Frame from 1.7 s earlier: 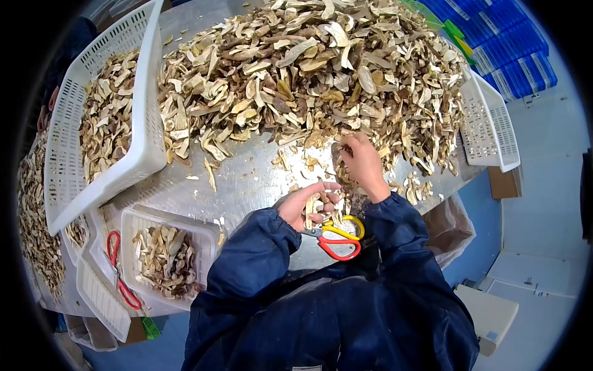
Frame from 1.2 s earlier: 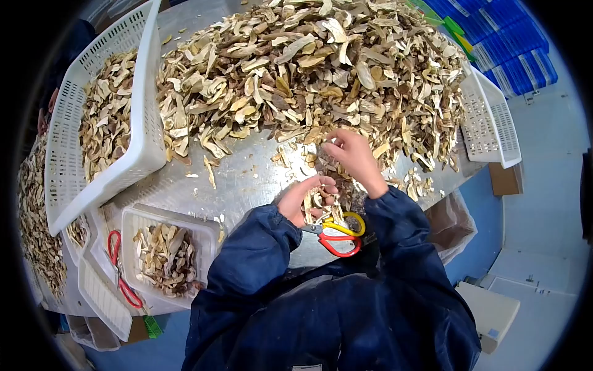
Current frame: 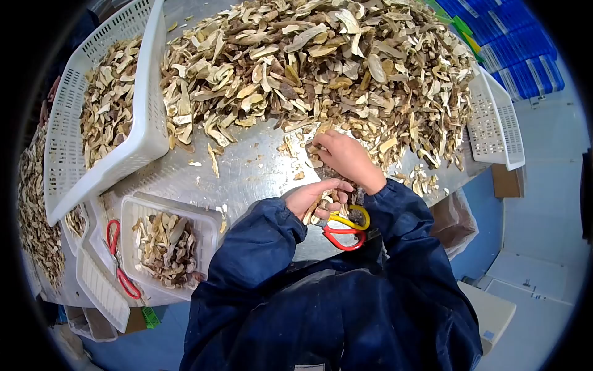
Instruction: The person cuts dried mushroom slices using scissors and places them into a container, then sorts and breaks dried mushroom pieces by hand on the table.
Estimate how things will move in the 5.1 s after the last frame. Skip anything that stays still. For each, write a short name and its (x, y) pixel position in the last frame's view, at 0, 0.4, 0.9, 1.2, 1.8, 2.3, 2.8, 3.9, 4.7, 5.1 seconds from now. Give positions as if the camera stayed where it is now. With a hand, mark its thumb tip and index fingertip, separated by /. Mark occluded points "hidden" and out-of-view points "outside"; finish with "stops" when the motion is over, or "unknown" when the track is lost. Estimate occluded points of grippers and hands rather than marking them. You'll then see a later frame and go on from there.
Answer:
handful of dried mushroom pieces: (323, 203) (320, 202) (320, 203) (323, 196) (322, 192) (319, 190) hidden hidden hidden hidden
left hand: (338, 183)/(349, 190) (329, 171)/(346, 184) (335, 182)/(341, 189) (318, 161)/(342, 176) (315, 161)/(338, 167) (317, 161)/(334, 168) (175, 239)/(170, 229) (352, 197)/(352, 206) (344, 188)/(348, 199) (347, 189)/(352, 202)
right hand: (321, 152)/(319, 144) (319, 148)/(324, 143) (321, 163)/(326, 159) (338, 158)/(339, 158) (331, 158)/(323, 153) (323, 130)/(320, 124) (352, 176)/(348, 174) (391, 182)/(392, 179) (370, 156)/(375, 151) (364, 153)/(364, 147)

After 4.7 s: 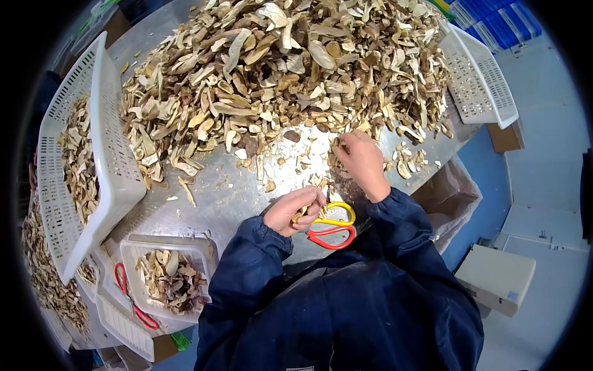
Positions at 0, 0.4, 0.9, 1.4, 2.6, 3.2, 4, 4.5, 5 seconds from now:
handful of small dried mushroom pieces: (300, 214) (304, 215) (303, 207) (302, 207) (302, 207) (324, 236) (323, 224) stops
left hand: (313, 192)/(320, 203) (316, 194)/(326, 205) (296, 173)/(327, 187) (296, 173)/(318, 190) (311, 191)/(315, 202) (336, 226)/(344, 228) (336, 208)/(338, 199) (335, 207)/(342, 207) (335, 208)/(336, 216)
right hand: (339, 149)/(345, 142) (331, 148)/(329, 142) (318, 175)/(318, 172) (314, 166)/(314, 164) (403, 138)/(400, 124) (391, 168)/(385, 156) (342, 207)/(350, 198) (346, 210)/(347, 203) (359, 169)/(370, 157)

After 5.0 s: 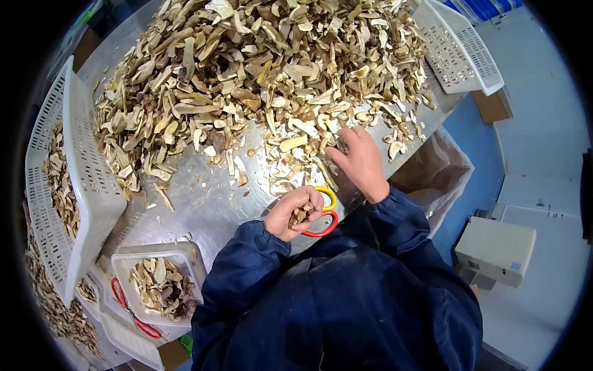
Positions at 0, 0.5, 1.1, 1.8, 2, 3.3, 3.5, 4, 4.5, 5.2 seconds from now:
handful of small dried mushroom pieces: (300, 215) (300, 215) (302, 206) (299, 215) (297, 199) (285, 208) (285, 206) (289, 208) (294, 197) (288, 202)
left hand: (308, 195)/(310, 203) (307, 195)/(311, 202) (299, 178)/(321, 173) (308, 196)/(317, 192) (307, 193)/(312, 174) (292, 187)/(292, 187) (291, 187)/(288, 185) (297, 186)/(299, 176) (309, 193)/(308, 189) (310, 192)/(308, 192)
right hand: (332, 150)/(343, 136) (369, 149)/(365, 144) (323, 199)/(324, 177) (348, 140)/(356, 138) (325, 188)/(325, 178) (357, 161)/(355, 163) (356, 140)/(355, 128) (323, 159)/(324, 159) (316, 191)/(319, 186) (314, 188)/(317, 192)

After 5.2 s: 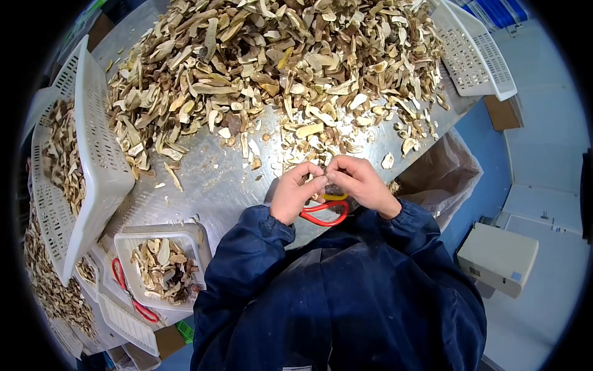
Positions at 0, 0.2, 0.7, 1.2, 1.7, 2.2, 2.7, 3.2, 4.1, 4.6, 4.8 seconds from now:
left hand: (325, 179)/(323, 178) (323, 178)/(322, 179) (299, 168)/(303, 166) (304, 167)/(304, 171) (312, 170)/(318, 159) (315, 171)/(315, 166) (302, 169)/(308, 162) (286, 160)/(295, 152) (291, 163)/(297, 159) stops
right hand: (329, 175)/(331, 179) (330, 174)/(332, 182) (396, 143)/(402, 134) (390, 131)/(393, 123) (346, 141)/(340, 145) (324, 170)/(326, 170) (358, 142)/(353, 151) (364, 118)/(367, 112) (390, 109)/(384, 112) (359, 110)/(356, 104) (387, 111)/(384, 108)

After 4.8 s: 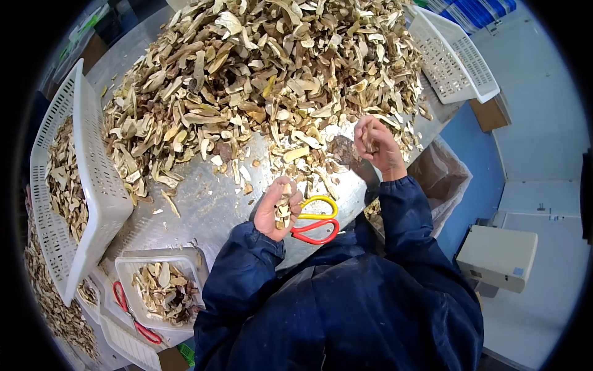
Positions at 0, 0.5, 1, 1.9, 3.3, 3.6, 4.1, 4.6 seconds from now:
handful of small dried mushroom pieces: (284, 209) (283, 209) (283, 209) (283, 209) (289, 198) (278, 201) (158, 318) hidden
left hand: (278, 187)/(284, 180) (278, 186)/(284, 180) (278, 187)/(284, 181) (279, 188)/(284, 182) (268, 181)/(284, 170) (257, 187)/(263, 175) (142, 326)/(137, 310) (248, 258)/(243, 246)
right hand: (367, 130)/(364, 127) (339, 144)/(340, 143) (338, 135)/(337, 133) (354, 154)/(349, 152) (315, 169)/(288, 171) (350, 162)/(317, 153) (366, 147)/(345, 153) (339, 186)/(333, 187)

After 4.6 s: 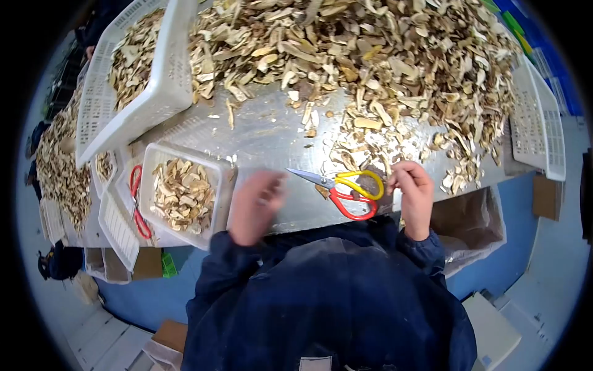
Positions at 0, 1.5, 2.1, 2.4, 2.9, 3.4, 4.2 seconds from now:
flat yellowish dried mushroom slice: (368, 123) (343, 158) (332, 165) (329, 160) (329, 162) (340, 158) (331, 159)
left hand: (281, 193)/(282, 178) (339, 130)/(363, 129) (316, 118)/(363, 139) (323, 119)/(357, 141) (337, 131)/(351, 139) (347, 135)/(361, 124) (337, 134)/(346, 129)
right hand: (399, 170)/(393, 169) (387, 144)/(385, 132) (417, 117)/(415, 113) (381, 120)/(385, 114) (392, 128)/(390, 116) (384, 139)/(383, 134) (391, 114)/(398, 107)

